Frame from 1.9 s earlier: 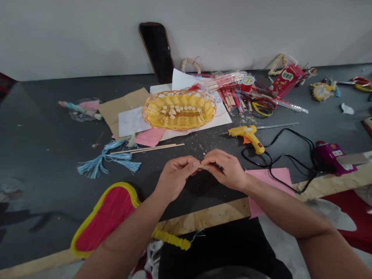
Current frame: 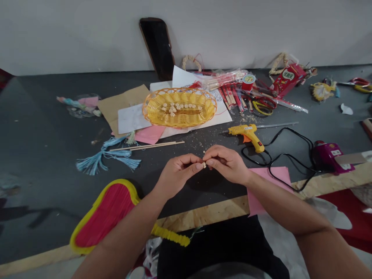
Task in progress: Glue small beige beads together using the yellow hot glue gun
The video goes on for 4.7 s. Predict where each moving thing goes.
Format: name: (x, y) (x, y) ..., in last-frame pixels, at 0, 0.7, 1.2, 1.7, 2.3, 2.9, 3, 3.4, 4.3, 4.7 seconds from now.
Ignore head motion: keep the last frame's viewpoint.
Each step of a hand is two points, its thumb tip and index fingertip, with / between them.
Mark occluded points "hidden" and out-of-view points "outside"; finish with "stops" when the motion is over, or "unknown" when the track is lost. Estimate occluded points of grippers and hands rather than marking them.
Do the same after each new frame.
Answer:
small beige bead cluster: (204, 164) (204, 164) (203, 164) (202, 165) (203, 165) (203, 164) (202, 164) (203, 164) (203, 148) hidden
left hand: (205, 164)/(204, 166) (204, 164)/(202, 168) (202, 164)/(202, 166) (203, 164)/(202, 168) (203, 164)/(201, 166) (204, 166)/(202, 165) (205, 166)/(202, 165) (205, 165)/(202, 167) (169, 142)/(170, 149) (152, 135)/(161, 147)
right hand: (207, 162)/(204, 163) (207, 162)/(202, 163) (204, 168)/(200, 164) (205, 168)/(199, 165) (203, 170)/(200, 164) (205, 167)/(201, 163) (204, 168)/(200, 164) (203, 170)/(200, 163) (204, 152)/(201, 148) (192, 152)/(189, 148)

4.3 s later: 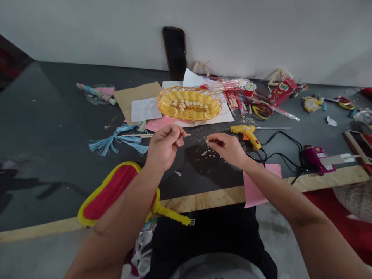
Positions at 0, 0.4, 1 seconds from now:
left hand: (184, 127)/(181, 134) (170, 119)/(174, 133) (189, 135)/(187, 132)
right hand: (208, 143)/(206, 141) (196, 144)/(193, 142) (210, 138)/(204, 137)

